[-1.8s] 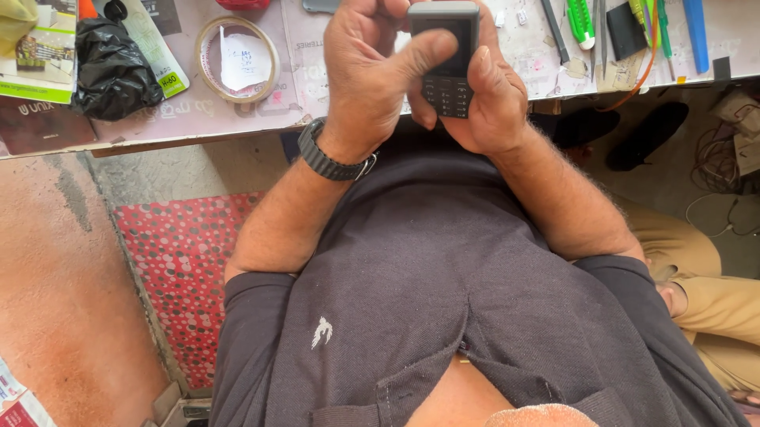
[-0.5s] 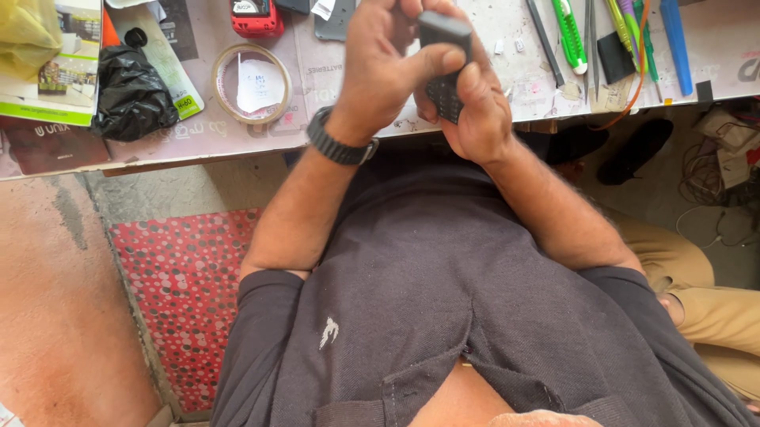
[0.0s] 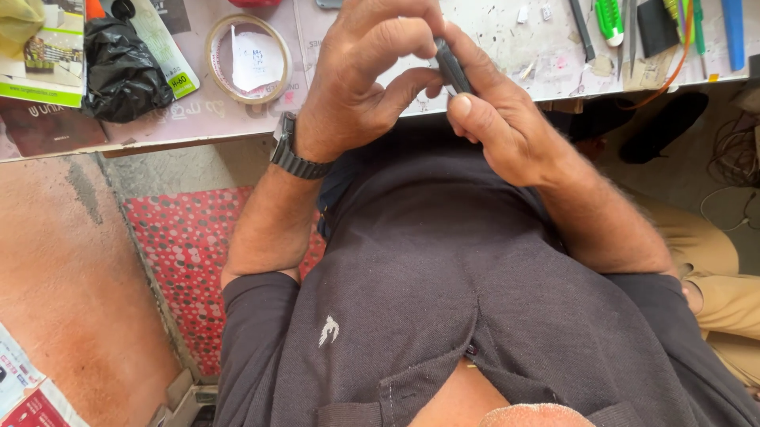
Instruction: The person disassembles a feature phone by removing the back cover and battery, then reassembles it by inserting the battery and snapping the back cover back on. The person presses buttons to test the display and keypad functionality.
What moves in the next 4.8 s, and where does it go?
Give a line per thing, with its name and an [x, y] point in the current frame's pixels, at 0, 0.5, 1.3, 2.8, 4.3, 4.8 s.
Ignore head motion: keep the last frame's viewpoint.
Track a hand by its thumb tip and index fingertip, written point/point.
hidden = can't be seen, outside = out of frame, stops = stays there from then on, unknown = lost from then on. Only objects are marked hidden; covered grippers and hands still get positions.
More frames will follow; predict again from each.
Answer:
black feature phone: [452, 69] [453, 91] [469, 76] [453, 84] [442, 86] [447, 80]
left hand: [445, 78]/[425, 50] [449, 96]/[430, 75] [438, 77]/[398, 44] [435, 87]/[438, 49] [433, 91]/[406, 67] [431, 89]/[417, 62]
right hand: [458, 102]/[448, 26] [459, 123]/[444, 55] [498, 136]/[485, 29] [463, 116]/[428, 39] [466, 109]/[432, 62] [468, 105]/[435, 58]

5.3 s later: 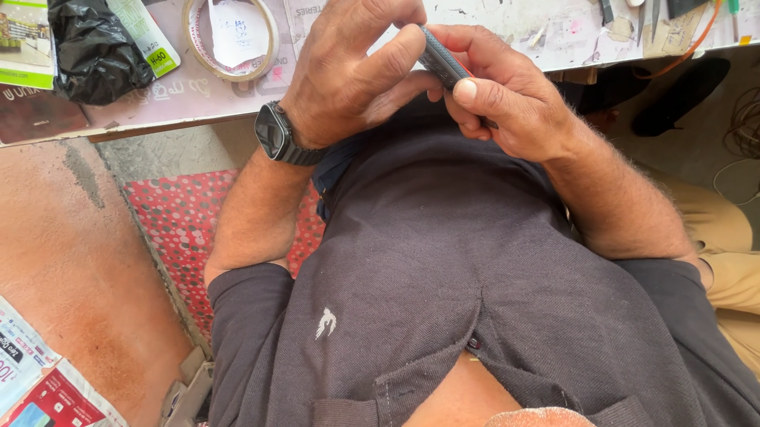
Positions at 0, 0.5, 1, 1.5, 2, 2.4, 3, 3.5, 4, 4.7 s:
black feature phone: [444, 64] [441, 64] [439, 58] [439, 60] [442, 62] [453, 54] [454, 40] [453, 33] [442, 19] [436, 21]
left hand: [432, 89]/[410, 50] [437, 86]/[411, 43] [445, 76]/[407, 36] [441, 83]/[409, 46] [428, 74]/[430, 47] [448, 63]/[433, 21] [450, 50]/outside [446, 46]/outside [421, 23]/outside [407, 20]/outside
right hand: [466, 83]/[428, 35] [459, 87]/[421, 40] [460, 86]/[422, 33] [457, 86]/[423, 38] [458, 68]/[427, 28] [468, 17]/[448, 39] [467, 69]/outside [462, 73]/outside [439, 78]/outside [429, 83]/outside

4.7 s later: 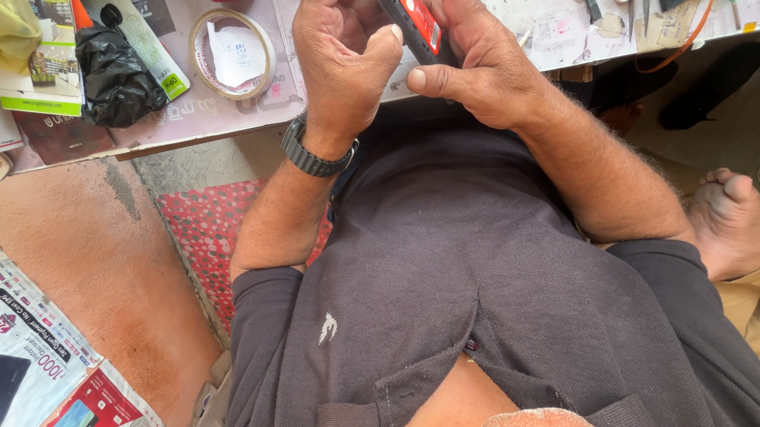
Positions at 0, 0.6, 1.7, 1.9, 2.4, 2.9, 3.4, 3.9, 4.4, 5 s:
black feature phone: [418, 26] [418, 25] [450, 58] [451, 60] [448, 56] [423, 26] [416, 10] [426, 28] [418, 22] [441, 4]
right hand: [412, 87]/[402, 0] [413, 86]/[404, 6] [442, 30]/[438, 49] [443, 30]/[441, 51] [443, 26]/[435, 45] [431, 36]/[421, 20] [415, 66]/outside [425, 89]/outside [427, 61]/outside [430, 60]/outside

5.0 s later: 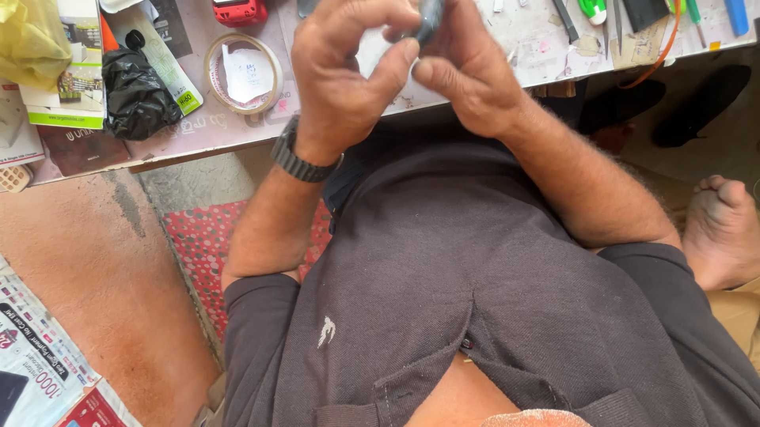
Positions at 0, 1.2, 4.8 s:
black feature phone: [427, 21] [422, 48] [416, 73]
grey phone front cover with keypad: hidden [426, 51] [416, 77]
left hand: [416, 51]/[399, 0] [404, 83]/[407, 9] unknown
right hand: [419, 71]/[416, 1] [495, 26]/[419, 47] [440, 111]/[414, 46]

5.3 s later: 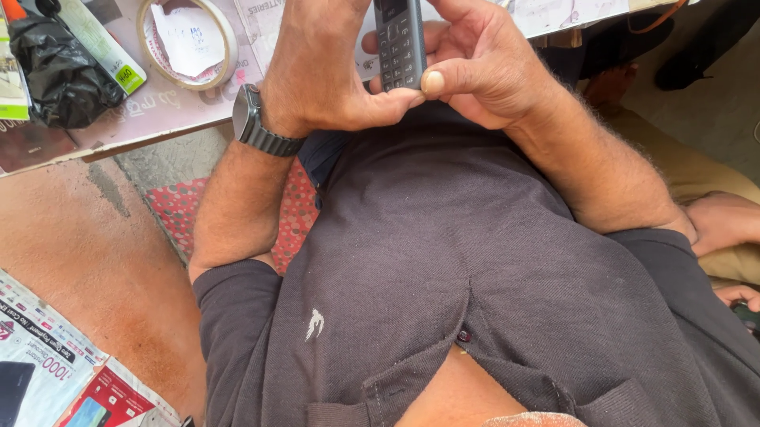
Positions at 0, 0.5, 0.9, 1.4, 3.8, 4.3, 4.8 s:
black feature phone: [399, 33] [406, 33] [404, 24] [410, 10] [461, 0] outside outside
grey phone front cover with keypad: [399, 38] [406, 38] [404, 27] [400, 7] hidden hidden hidden
right hand: [424, 82]/outside [435, 84]/outside [431, 87]/outside [424, 79]/outside outside outside outside

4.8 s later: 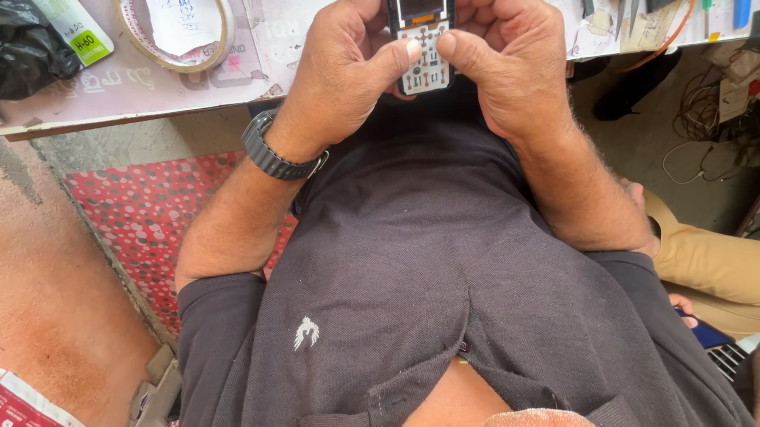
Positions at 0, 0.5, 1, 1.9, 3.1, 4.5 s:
left hand: [415, 46]/[424, 18] [418, 49]/[430, 12] [407, 54]/[432, 25] [416, 59]/[418, 11] [405, 41]/[416, 4] [405, 27]/outside
right hand: [442, 44]/[445, 11] [439, 30]/outside [456, 45]/[466, 23] [458, 53]/[451, 46] [464, 45]/[456, 31] [456, 44]/[451, 26]

